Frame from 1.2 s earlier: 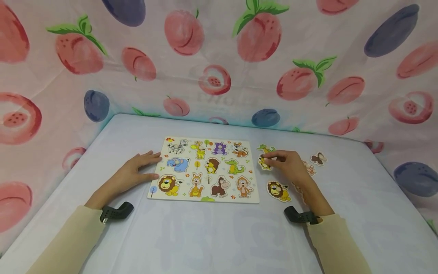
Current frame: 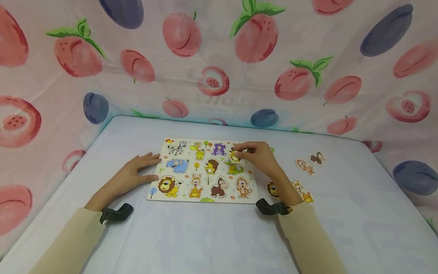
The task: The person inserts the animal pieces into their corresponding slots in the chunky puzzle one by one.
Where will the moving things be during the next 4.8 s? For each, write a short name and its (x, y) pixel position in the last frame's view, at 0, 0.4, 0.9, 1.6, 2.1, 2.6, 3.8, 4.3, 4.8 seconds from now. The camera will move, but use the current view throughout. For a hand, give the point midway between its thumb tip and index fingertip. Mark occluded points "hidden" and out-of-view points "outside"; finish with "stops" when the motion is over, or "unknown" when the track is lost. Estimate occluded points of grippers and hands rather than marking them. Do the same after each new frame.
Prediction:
brown and yellow hedgehog puzzle piece: (235, 156) (228, 157) (220, 159) (211, 166) stops
right hand: (235, 152) (228, 152) (220, 154) (212, 161) (211, 162) (211, 163) (212, 160) (224, 148) (241, 140)

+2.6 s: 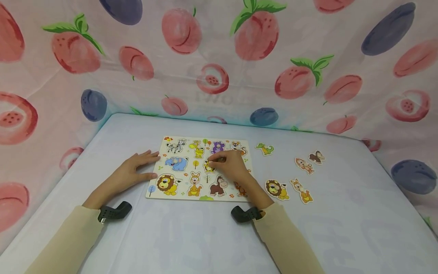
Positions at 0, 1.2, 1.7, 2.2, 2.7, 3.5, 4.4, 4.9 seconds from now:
right hand: (210, 162) (212, 159) (224, 147) (240, 139) (258, 138) (266, 144) stops

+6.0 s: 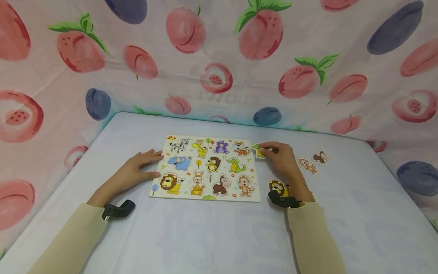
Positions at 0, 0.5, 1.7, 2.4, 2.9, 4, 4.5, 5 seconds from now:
green crocodile puzzle piece: (261, 151) (257, 154) (244, 160) (238, 164) stops
right hand: (261, 148) (257, 150) (245, 156) (240, 160) (239, 161) (236, 163) stops

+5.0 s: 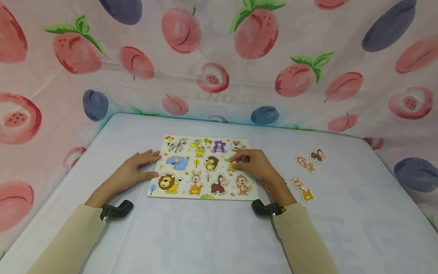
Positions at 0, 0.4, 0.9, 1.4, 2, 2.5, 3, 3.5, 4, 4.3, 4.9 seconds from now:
yellow lion puzzle piece: (273, 187) (273, 187) (273, 187) (273, 187) (273, 187) (277, 188) (276, 188) (277, 188) (277, 187) (274, 187) (263, 180)
right hand: (233, 163) (233, 164) (236, 161) (259, 164) (274, 179) (270, 185) (273, 187) (275, 187) (276, 187) (275, 187) (262, 179)

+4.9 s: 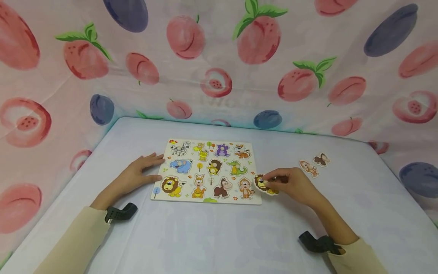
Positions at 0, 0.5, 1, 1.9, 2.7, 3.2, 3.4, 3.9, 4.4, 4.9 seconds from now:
yellow lion puzzle piece: (266, 184) (242, 177) (224, 174) (198, 176) (177, 182) (172, 182) (171, 183) stops
right hand: (265, 183) (242, 175) (225, 172) (198, 174) (178, 180) (172, 179) (171, 180) stops

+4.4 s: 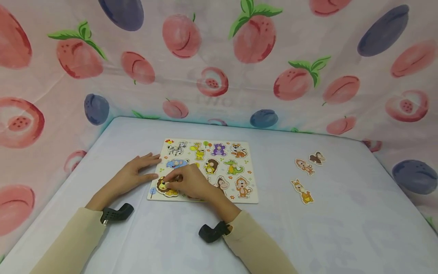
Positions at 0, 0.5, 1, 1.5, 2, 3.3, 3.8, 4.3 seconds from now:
right hand: (166, 184) (166, 183) (166, 183) (167, 184) (167, 184) (188, 164) (214, 159) (237, 159)

